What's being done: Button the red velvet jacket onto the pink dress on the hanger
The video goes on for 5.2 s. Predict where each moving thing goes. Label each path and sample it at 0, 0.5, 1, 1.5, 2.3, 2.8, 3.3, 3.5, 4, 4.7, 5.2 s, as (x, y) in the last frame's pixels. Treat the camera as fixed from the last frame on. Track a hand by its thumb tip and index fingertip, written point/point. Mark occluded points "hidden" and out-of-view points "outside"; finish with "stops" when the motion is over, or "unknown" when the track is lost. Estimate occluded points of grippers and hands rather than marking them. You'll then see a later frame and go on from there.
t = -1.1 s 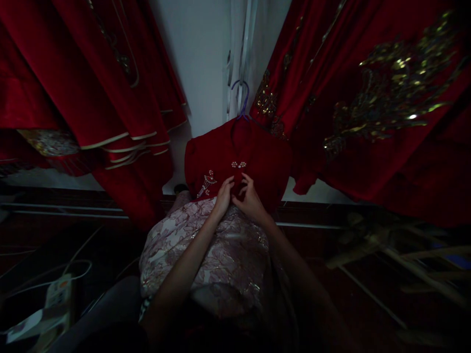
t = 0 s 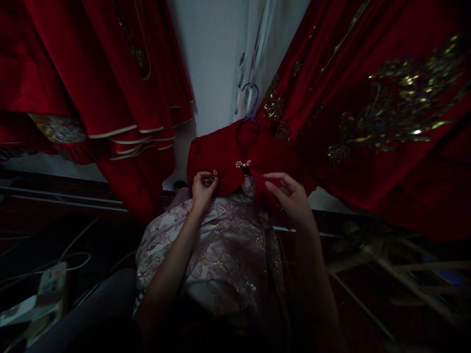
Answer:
left hand: (219, 179)/(212, 175) (225, 183)/(211, 174) (216, 178)/(209, 172) (211, 174)/(211, 171) (211, 174)/(213, 174) (215, 176)/(214, 172) (213, 176)/(211, 172) (214, 175)/(213, 172) (213, 176)/(213, 173) (214, 191)/(210, 184) (212, 196)/(207, 192)
right hand: (267, 183)/(264, 176) (217, 182)/(224, 170) (219, 176)/(219, 173) (218, 172)/(217, 164) (217, 171)/(216, 166) (219, 175)/(220, 169) (219, 176)/(221, 170) (218, 175)/(220, 169) (218, 173)/(219, 169) (236, 192)/(233, 192) (232, 203)/(235, 197)

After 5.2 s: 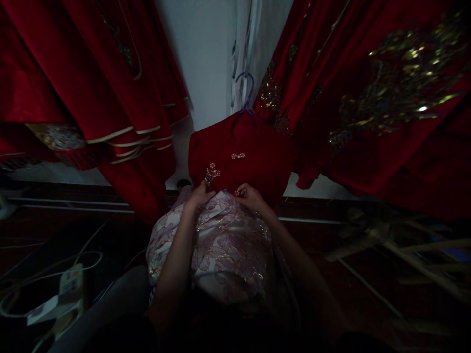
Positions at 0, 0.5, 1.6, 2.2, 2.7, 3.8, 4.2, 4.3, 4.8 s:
left hand: (215, 192)/(210, 189) (220, 184)/(220, 179) (229, 189)/(230, 185) (235, 190)/(234, 187) (234, 190)/(232, 187) (226, 187)/(227, 183) (233, 190)/(232, 187) stops
right hand: (235, 198)/(238, 192) (249, 185)/(252, 177) (240, 193)/(235, 187) (240, 190)/(236, 183) (238, 188)/(233, 181) (241, 182)/(238, 179) (247, 179)/(244, 178) (244, 183)/(242, 181) (239, 191)/(238, 188)

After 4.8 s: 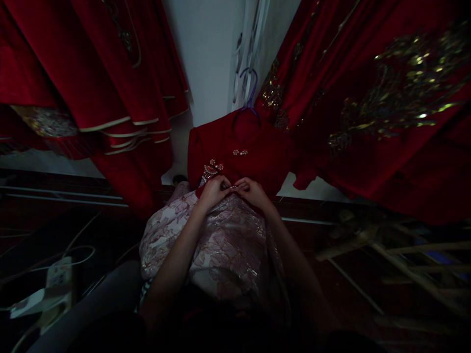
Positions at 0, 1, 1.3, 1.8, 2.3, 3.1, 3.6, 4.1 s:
left hand: (233, 189)/(230, 187) (221, 171)/(219, 172) (216, 168)/(217, 169) (219, 169)/(217, 170) (241, 160)/(239, 154) (245, 154)/(244, 153) stops
right hand: (236, 189)/(236, 186) (241, 194)/(241, 192) (237, 199)/(237, 197) (235, 201)/(235, 198) (247, 208)/(244, 206) (252, 208)/(250, 205) stops

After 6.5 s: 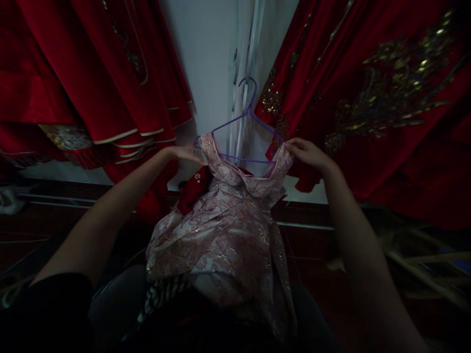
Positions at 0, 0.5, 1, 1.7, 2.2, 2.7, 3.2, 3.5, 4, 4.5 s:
red velvet jacket: (195, 188) (195, 188) (195, 188) (195, 188) (195, 188) (195, 188) (195, 188) (195, 188) (195, 188) (202, 179)
right hand: (284, 145)/(284, 147) (303, 148)/(302, 152) (290, 161)/(286, 163) (302, 165)/(299, 167) (283, 139)/(282, 142) (288, 131)/(287, 136) (289, 129)/(288, 135) (289, 129)/(289, 135) (281, 135)/(281, 140) (282, 134)/(281, 141)

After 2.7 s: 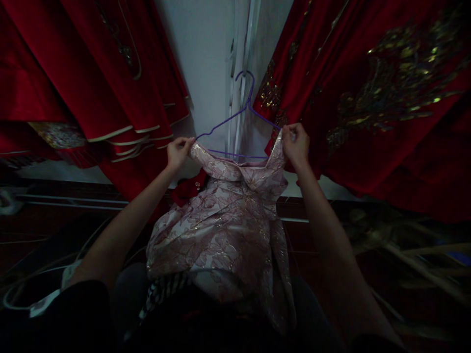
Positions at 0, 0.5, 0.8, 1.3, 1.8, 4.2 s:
red velvet jacket: (189, 188) (189, 188) (189, 188) (189, 188) (200, 177) (213, 154)
pink brocade dress: (226, 226) (226, 226) (226, 227) (225, 226) (226, 226) (222, 243)
left hand: (193, 139)/(193, 143) (188, 146)/(190, 151) (187, 144)/(189, 150) (207, 128)/(205, 132) (203, 180)/(197, 170) (219, 131)/(215, 135)
right hand: (287, 126)/(286, 131) (289, 124)/(288, 130) (288, 124)/(288, 130) (280, 130)/(280, 135) (281, 130)/(280, 137) (258, 128)/(263, 126)

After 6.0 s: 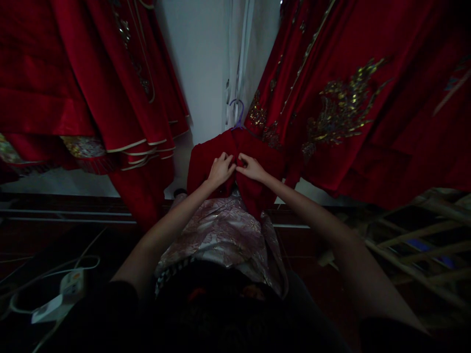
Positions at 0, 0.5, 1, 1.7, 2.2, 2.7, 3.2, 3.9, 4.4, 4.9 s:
left hand: (234, 165)/(234, 160) (231, 170)/(229, 169) (232, 173)/(234, 170) (236, 169)/(233, 171) (235, 169)/(233, 172) (240, 174)/(241, 170) (240, 189)/(239, 177) unknown
right hand: (236, 167)/(240, 163) (237, 169)/(237, 163) (237, 165)/(234, 163) (237, 166)/(235, 160) (237, 167)/(236, 161) (239, 164)/(241, 160) (243, 188)/(246, 176) unknown

